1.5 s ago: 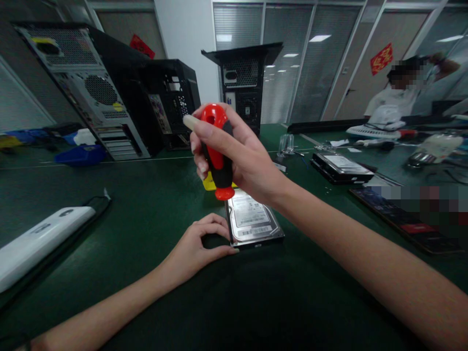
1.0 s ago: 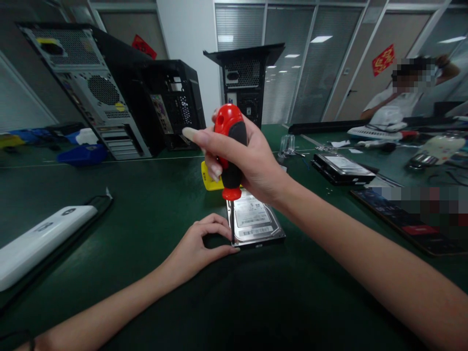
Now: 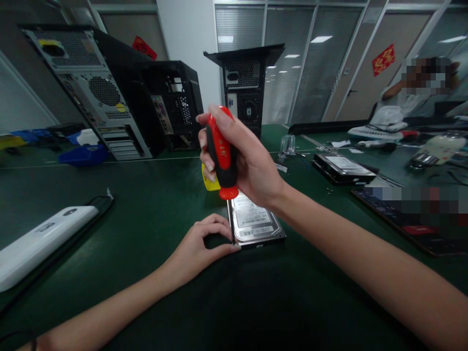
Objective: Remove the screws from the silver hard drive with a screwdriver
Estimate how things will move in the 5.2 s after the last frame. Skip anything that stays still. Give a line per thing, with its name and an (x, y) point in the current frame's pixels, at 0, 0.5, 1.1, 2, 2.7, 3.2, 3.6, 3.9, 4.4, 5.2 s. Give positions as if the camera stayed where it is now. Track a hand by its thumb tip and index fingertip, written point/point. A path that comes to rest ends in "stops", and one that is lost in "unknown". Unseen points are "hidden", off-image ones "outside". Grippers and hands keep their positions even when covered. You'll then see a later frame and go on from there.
red and black screwdriver: (227, 176) (229, 176) (230, 176) (222, 172) (235, 172) (242, 178) (246, 180) (246, 183) (233, 181) (234, 174)
right hand: (219, 111)/(207, 123) (205, 119)/(208, 134) (208, 117)/(218, 140) (213, 106)/(192, 121) (220, 159)/(213, 145) (223, 140)/(214, 144) (230, 120)/(217, 144) (208, 136)/(221, 154) (202, 127)/(209, 128) (212, 122)/(205, 134)

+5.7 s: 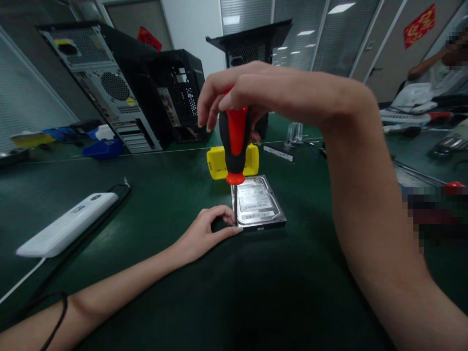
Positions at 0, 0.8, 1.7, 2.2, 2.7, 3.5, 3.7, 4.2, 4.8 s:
red and black screwdriver: (235, 161) (231, 161) (233, 163) (230, 162) (229, 164) (225, 163) (217, 164) (222, 162) (228, 166)
right hand: (218, 101)/(200, 123) (208, 130)/(204, 132) (204, 108)/(222, 135) (207, 100)/(192, 126) (208, 104)/(186, 125) (190, 97)/(187, 130) (193, 105)/(177, 134) (191, 90)/(201, 131) (182, 102)/(218, 144)

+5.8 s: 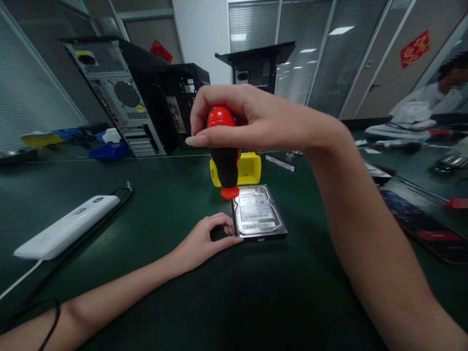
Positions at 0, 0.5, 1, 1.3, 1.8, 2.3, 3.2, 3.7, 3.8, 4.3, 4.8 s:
red and black screwdriver: (227, 175) (237, 175) (236, 172) (238, 172) (228, 175) (231, 174) (234, 174) (238, 175) (234, 174) (239, 173) (244, 174)
right hand: (197, 125)/(198, 140) (209, 120)/(221, 146) (219, 110)/(203, 134) (206, 108)/(230, 147) (191, 102)/(211, 154) (201, 120)/(212, 146) (215, 120)/(208, 138) (201, 119)/(212, 146) (204, 114)/(208, 142) (211, 115)/(230, 151) (215, 126)/(263, 142)

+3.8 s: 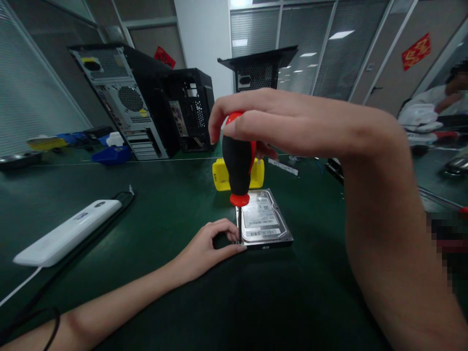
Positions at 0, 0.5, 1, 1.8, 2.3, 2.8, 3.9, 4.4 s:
red and black screwdriver: (239, 181) (245, 180) (249, 180) (254, 178) (248, 187) (240, 181) (236, 178) (240, 176)
right hand: (209, 119)/(212, 148) (216, 120)/(235, 157) (220, 131)/(269, 148) (225, 114)/(230, 154) (217, 160)/(215, 166) (223, 136)/(198, 135) (219, 136)/(215, 146) (213, 129)/(233, 149)

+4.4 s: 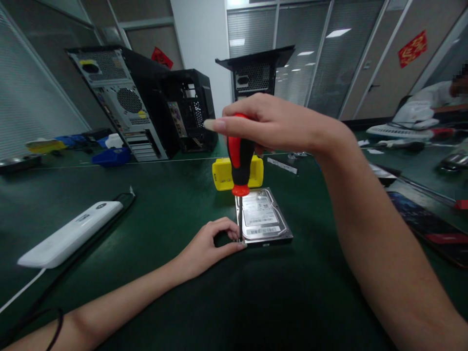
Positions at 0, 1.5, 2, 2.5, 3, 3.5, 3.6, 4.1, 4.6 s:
red and black screwdriver: (241, 175) (244, 177) (247, 175) (250, 175) (253, 149) (368, 58) (356, 76) (299, 151) (297, 177)
right hand: (213, 130)/(233, 149) (212, 140)/(249, 153) (219, 117)/(232, 146) (227, 130)/(236, 148) (240, 86)/(235, 103) (396, 42)/(392, 60) (373, 71)/(375, 84) (311, 132)/(306, 136) (311, 177)/(322, 178)

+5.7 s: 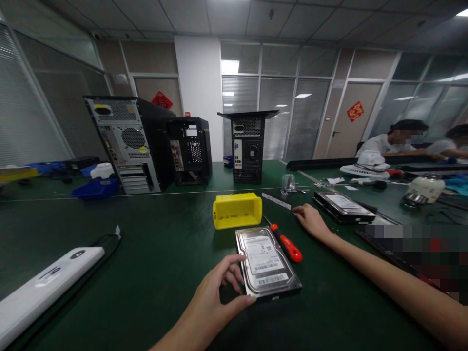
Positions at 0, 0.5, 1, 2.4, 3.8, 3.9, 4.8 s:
red and black screwdriver: (279, 236) (279, 236) (279, 236) (279, 236) (280, 236) (280, 234) (268, 204)
left hand: (253, 299)/(247, 260) (252, 295)/(245, 253) (240, 272)/(236, 247) (222, 258)/(226, 239) (231, 278)/(245, 251) stops

